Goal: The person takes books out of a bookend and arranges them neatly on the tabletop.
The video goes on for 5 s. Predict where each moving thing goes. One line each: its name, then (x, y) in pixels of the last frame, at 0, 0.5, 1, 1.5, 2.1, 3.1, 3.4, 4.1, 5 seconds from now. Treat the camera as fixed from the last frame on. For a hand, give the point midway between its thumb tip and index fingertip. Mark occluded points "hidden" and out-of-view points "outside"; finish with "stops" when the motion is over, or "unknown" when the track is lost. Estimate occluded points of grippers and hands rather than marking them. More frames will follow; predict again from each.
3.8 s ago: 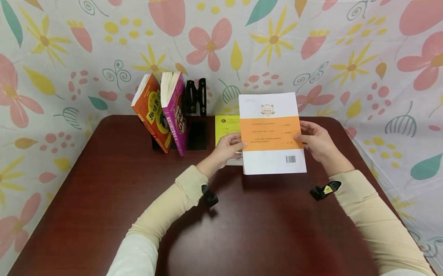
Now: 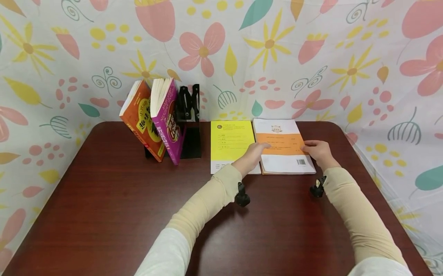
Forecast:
left hand: (277, 144) (278, 145) (270, 141) (267, 137) (263, 136) (229, 135) (214, 135) (181, 137) (174, 138)
right hand: (311, 145) (310, 146) (310, 145) (310, 136) (303, 129) (274, 118) (264, 116) (238, 117) (210, 123)

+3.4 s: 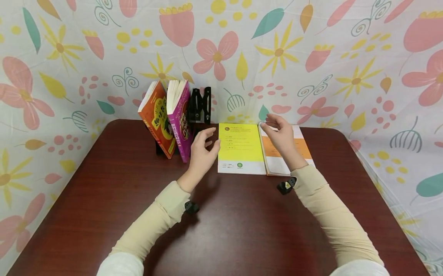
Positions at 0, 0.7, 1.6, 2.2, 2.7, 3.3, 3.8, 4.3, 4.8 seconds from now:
left hand: (224, 135) (194, 135) (186, 136) (188, 136) (186, 136) (186, 138) (184, 140) (183, 141) (181, 144)
right hand: (271, 118) (247, 118) (220, 123) (217, 122) stops

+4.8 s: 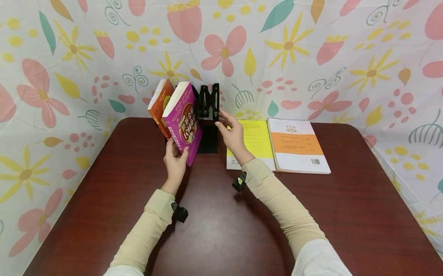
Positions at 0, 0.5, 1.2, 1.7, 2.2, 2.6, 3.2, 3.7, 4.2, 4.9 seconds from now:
purple fairy tale book: (183, 123) (180, 126) (180, 130) (178, 131) (176, 132) (179, 132) (182, 133) (189, 135) (199, 137) (222, 135)
left hand: (189, 141) (185, 144) (183, 148) (179, 149) (175, 150) (176, 152) (174, 157) (178, 160) (186, 158) (205, 149)
right hand: (225, 116) (225, 116) (226, 117) (225, 117) (227, 121) (224, 125) (223, 131) (226, 137) (237, 140) (257, 144)

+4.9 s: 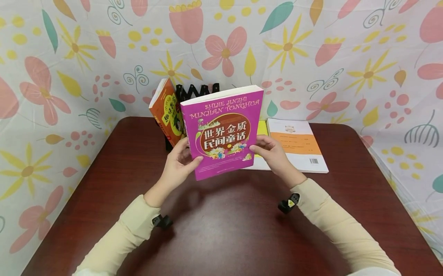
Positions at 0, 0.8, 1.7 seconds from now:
purple fairy tale book: (223, 133) (253, 130) hidden
left hand: (206, 147) (231, 137) unknown
right hand: (257, 143) (286, 145) unknown

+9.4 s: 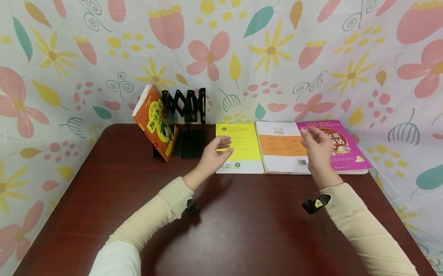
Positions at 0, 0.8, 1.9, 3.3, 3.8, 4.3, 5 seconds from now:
left hand: (240, 144) (195, 144) (160, 135) (167, 138) (168, 138) (166, 141) (165, 148)
right hand: (311, 128) (268, 124) (228, 122) (211, 121) stops

